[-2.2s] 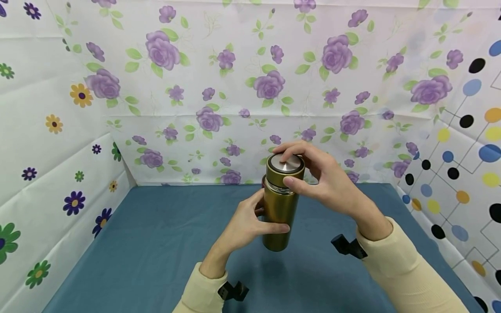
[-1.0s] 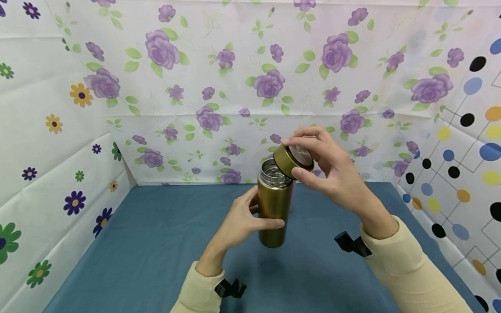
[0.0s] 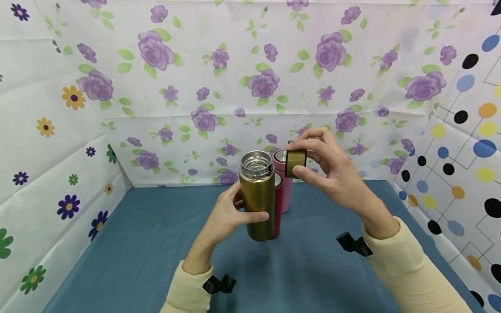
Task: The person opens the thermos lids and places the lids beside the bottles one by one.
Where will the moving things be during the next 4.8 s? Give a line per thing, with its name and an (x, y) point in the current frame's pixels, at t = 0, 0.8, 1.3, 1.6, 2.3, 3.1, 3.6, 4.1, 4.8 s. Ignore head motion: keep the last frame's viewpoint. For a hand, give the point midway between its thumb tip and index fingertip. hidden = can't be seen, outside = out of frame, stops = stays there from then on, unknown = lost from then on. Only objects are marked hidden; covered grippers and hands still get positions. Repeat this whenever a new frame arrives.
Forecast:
gold thermos bottle: (258, 200) (243, 195) (238, 192) (232, 188) (203, 177) (173, 179) (168, 183) (167, 184) (170, 189)
gold thermos lid: (296, 162) (286, 170) (284, 172) (280, 174) (244, 186) (207, 197) (200, 194) (197, 196) (200, 207)
left hand: (260, 194) (247, 189) (242, 187) (235, 185) (198, 171) (169, 172) (163, 177) (160, 182) (165, 187)
right hand: (286, 159) (287, 172) (288, 177) (283, 180) (247, 193) (208, 200) (201, 196) (197, 198) (199, 209)

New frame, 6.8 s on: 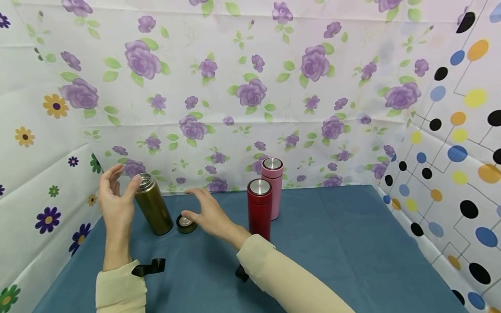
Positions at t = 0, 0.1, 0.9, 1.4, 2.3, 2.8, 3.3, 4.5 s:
left hand: (132, 169) (139, 167) (167, 163) (169, 162) (199, 165) (217, 172) (226, 178) (245, 189)
right hand: (182, 201) (182, 197) (198, 187) (214, 182) (256, 188) (268, 193) (273, 198) (270, 204)

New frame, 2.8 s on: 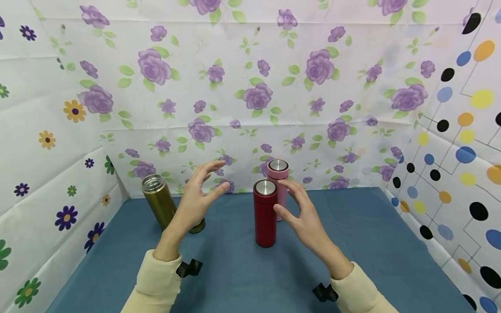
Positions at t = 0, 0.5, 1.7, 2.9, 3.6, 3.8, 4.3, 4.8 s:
left hand: (224, 172) (232, 178) (251, 189) (262, 193) (266, 194) (266, 194) (266, 191) (267, 188)
right hand: (273, 193) (278, 199) (276, 205) (266, 208) (260, 211) (260, 211) (260, 212) (264, 210)

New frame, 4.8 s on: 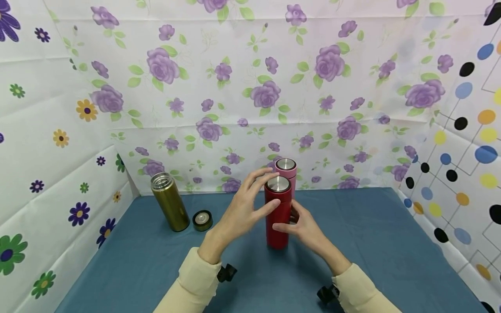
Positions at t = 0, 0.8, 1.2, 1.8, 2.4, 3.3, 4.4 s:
red thermos bottle: (278, 217) (277, 220) (276, 219) (275, 222) (277, 224) (276, 225) (278, 229)
right hand: (271, 209) (270, 211) (270, 210) (270, 211) (272, 215) (271, 217) (272, 220)

